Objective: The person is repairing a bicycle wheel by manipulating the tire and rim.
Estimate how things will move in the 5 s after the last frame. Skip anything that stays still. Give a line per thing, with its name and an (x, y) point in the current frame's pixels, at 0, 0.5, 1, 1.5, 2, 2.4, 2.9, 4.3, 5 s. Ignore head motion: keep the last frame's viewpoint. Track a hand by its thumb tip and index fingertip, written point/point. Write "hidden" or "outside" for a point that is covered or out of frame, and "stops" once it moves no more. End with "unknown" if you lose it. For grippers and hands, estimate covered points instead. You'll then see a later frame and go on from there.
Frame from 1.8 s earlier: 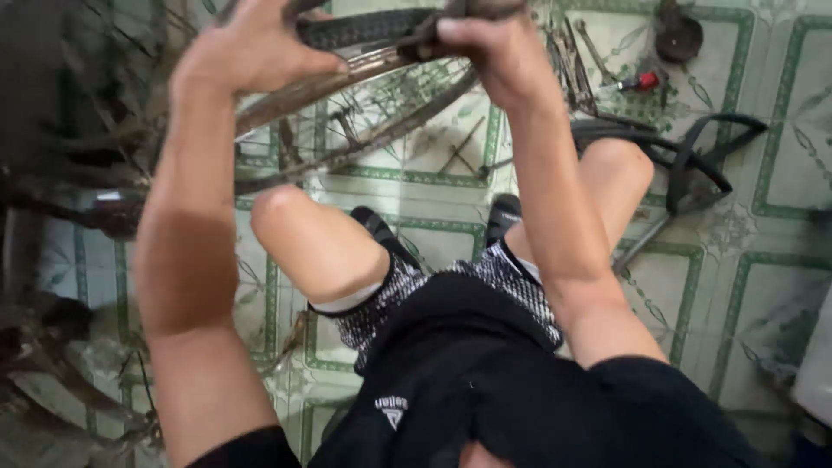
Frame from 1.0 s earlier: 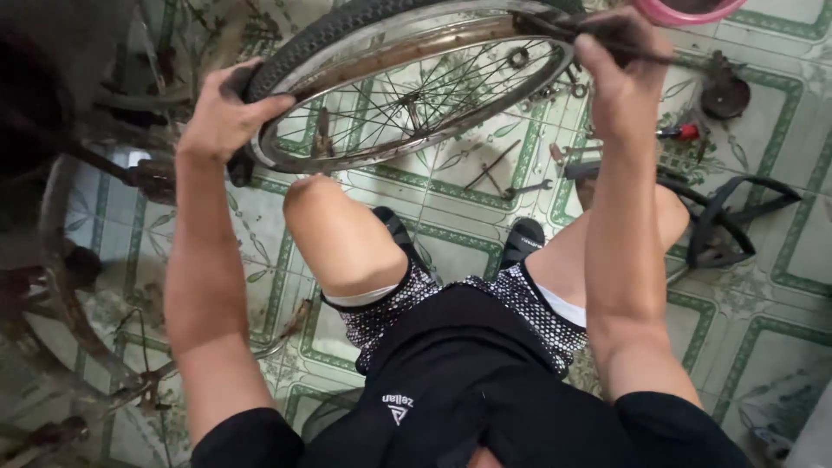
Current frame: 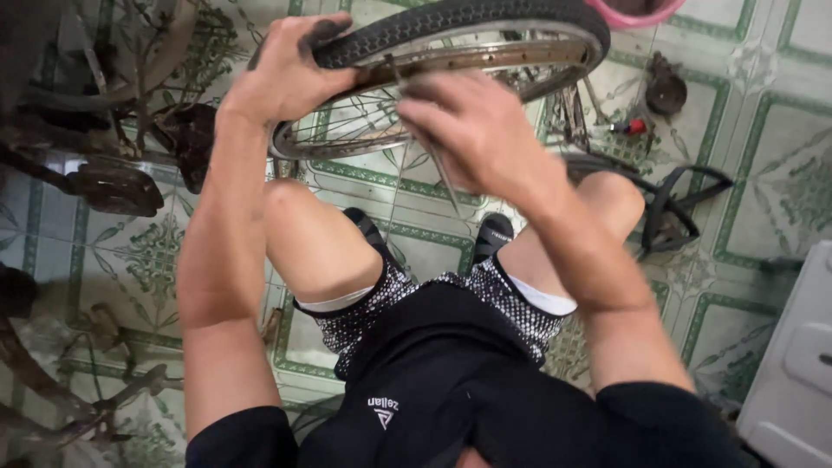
spoked bicycle wheel with black tire: (435, 81) (439, 85) (419, 76) (437, 76) (414, 90) (407, 84) (426, 92) (432, 82) (429, 89)
long metal tire lever: (426, 137) (482, 102) (537, 68) (590, 34) (502, 82) (529, 58) (565, 27) hidden (562, 77)
left hand: (359, 76)/(348, 23) (365, 76)/(347, 12) (395, 36)/(351, 30) (391, 61)/outside (393, 61)/(371, 13) unknown
right hand: (418, 114)/(408, 93) (533, 9)/(535, 23) unknown

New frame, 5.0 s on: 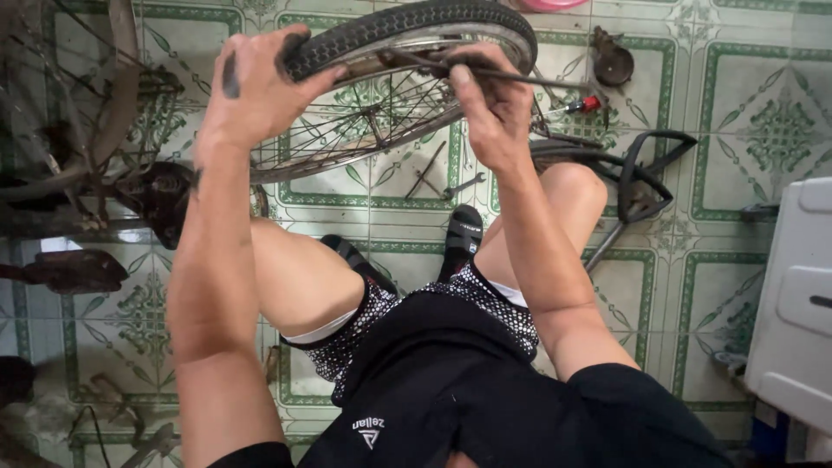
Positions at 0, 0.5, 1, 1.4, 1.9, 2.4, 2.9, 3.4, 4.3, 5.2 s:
long metal tire lever: (491, 73) (457, 97) (461, 70) (418, 130) (483, 41) (448, 61) (446, 91) (422, 99) (378, 114) (448, 24)
left hand: (339, 75)/(307, 32) (346, 78)/(310, 30) (350, 77)/(318, 36) (354, 80)/(319, 38) (344, 71)/(312, 30) (315, 97)/(284, 70) (322, 85)/(294, 65) (334, 84)/(298, 48) (338, 77)/(310, 50) (307, 107)/(280, 84)
right hand: (456, 73)/(451, 62) (430, 94)/(426, 77) (434, 65)/(433, 53) (411, 121)/(409, 110) (470, 30)/(463, 32) (459, 59)/(447, 55) (433, 93)/(429, 76) unknown

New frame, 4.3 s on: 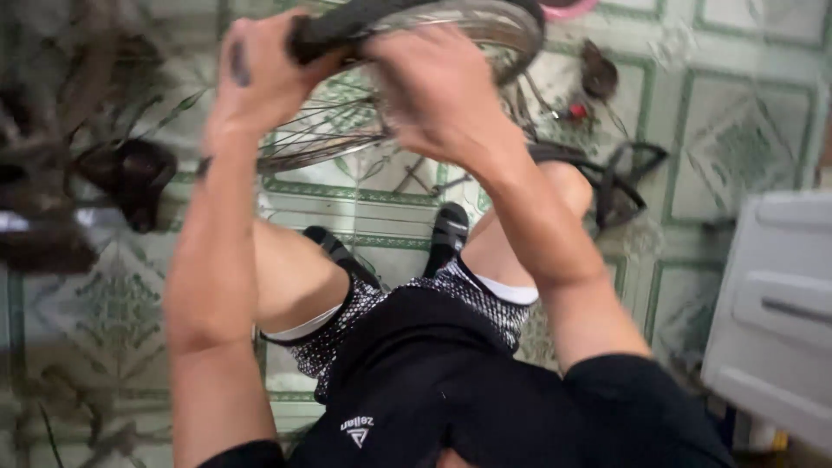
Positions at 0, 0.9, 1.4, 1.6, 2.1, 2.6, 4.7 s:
spoked bicycle wheel with black tire: (370, 88) (383, 84) (357, 88) (358, 86) (360, 89) (353, 88) (347, 87)
long metal tire lever: (387, 94) (459, 14) (495, 9) (500, 18) (476, 55) (469, 57) hidden
left hand: (344, 54)/(316, 24) (306, 82)/(278, 56) (298, 61)/(266, 38) (298, 53)/(276, 48) (299, 60)/(269, 42) (333, 33)/outside (277, 83)/(240, 69)
right hand: (382, 54)/(380, 38) outside (477, 5)/(464, 4) (468, 14)/(453, 10) (449, 46)/(441, 33) (444, 51)/(434, 37) unknown

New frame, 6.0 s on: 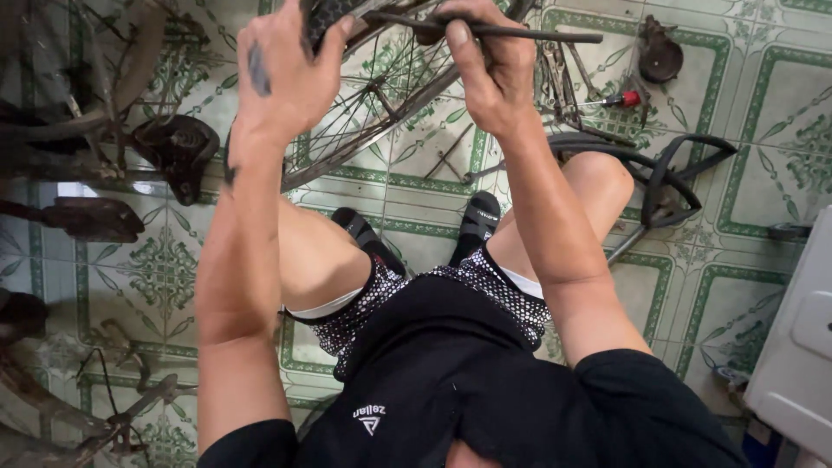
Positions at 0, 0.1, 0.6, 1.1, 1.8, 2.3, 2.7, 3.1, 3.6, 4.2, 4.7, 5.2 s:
spoked bicycle wheel with black tire: (373, 83) (374, 83) (374, 85) (385, 79) (355, 89) (348, 74) (365, 79) (384, 83) (411, 80) (375, 88) stops
long metal tire lever: (484, 30) (485, 30) (481, 34) (465, 50) (442, 74) (500, 50) (541, 32) (504, 58) (517, 46) (536, 30) (478, 71) (488, 70)
left hand: (345, 24)/(317, 25) (343, 28)/(324, 8) (343, 25)/(326, 6) (337, 27)/outside (350, 34)/(326, 2) (366, 21)/outside (373, 27)/(348, 5) (373, 32)/outside (376, 21)/outside (352, 38)/(327, 6) (365, 40)/(343, 15) (369, 39)/(346, 14)
right hand: (454, 25)/(442, 14) (454, 23)/(442, 13) (449, 32)/(437, 20) outside/(450, 1) (431, 76)/(426, 58) outside (520, 32)/(522, 19) (481, 51)/(481, 30) outside (473, 44)/(464, 33) (446, 61)/(443, 44) unknown

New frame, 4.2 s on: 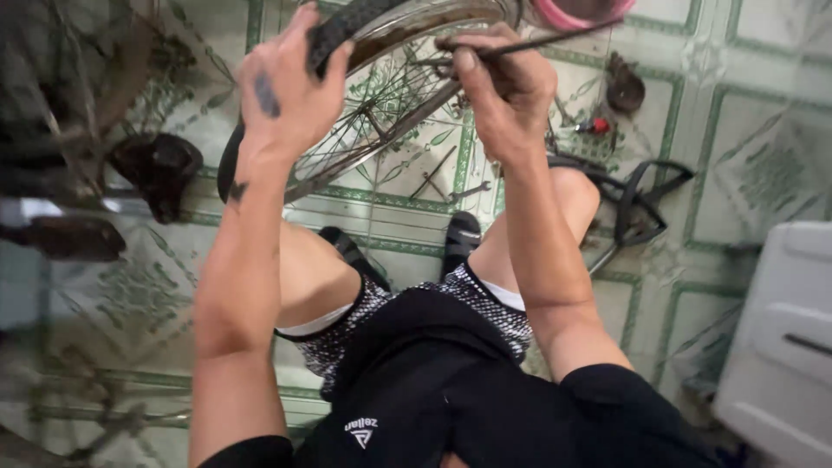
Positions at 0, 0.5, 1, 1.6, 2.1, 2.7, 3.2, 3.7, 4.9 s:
spoked bicycle wheel with black tire: (365, 96) (355, 99) (361, 98) (376, 101) (379, 93) (362, 103) (365, 101) (367, 98) (379, 113)
long metal tire lever: (520, 47) (466, 83) (475, 83) (485, 83) (484, 79) (485, 77) hidden hidden (340, 22)
left hand: (344, 47)/(320, 15) (357, 49)/(336, 24) (360, 49)/(338, 23) (363, 44)/(336, 14) (355, 40)/(337, 15) (363, 48)/(346, 32) (359, 42)/(339, 27) (335, 74)/(298, 47) (328, 72)/(296, 79)
right hand: (461, 57)/(453, 47) (435, 72)/(433, 56) unknown

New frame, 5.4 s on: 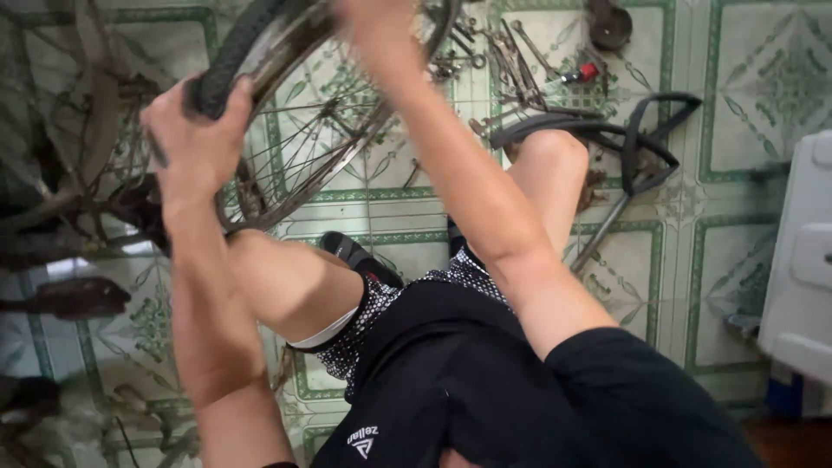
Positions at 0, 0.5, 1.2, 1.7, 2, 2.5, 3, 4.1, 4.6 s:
spoked bicycle wheel with black tire: (325, 110) (320, 109) (351, 112) (336, 112) (326, 108) (328, 111) (325, 114) (306, 129) (338, 102)
long metal tire lever: (331, 71) (393, 95) (245, 20) (305, 18) (336, 25) (362, 71) (387, 91) hidden (455, 81)
left hand: (248, 86)/(226, 93) (264, 84)/(240, 85) (287, 100)/(263, 94) (267, 109)/(239, 95) (268, 108)/(235, 98) (268, 103)/(242, 102) (271, 101)/(245, 101) (289, 108)/(260, 103) (298, 93)/(269, 91)
right hand: (343, 8)/(343, 14) (354, 86)/(346, 70) (238, 48)/(241, 25) (285, 17)/outside outside/(313, 11) (355, 68)/(346, 62) (355, 89)/(346, 74) unknown

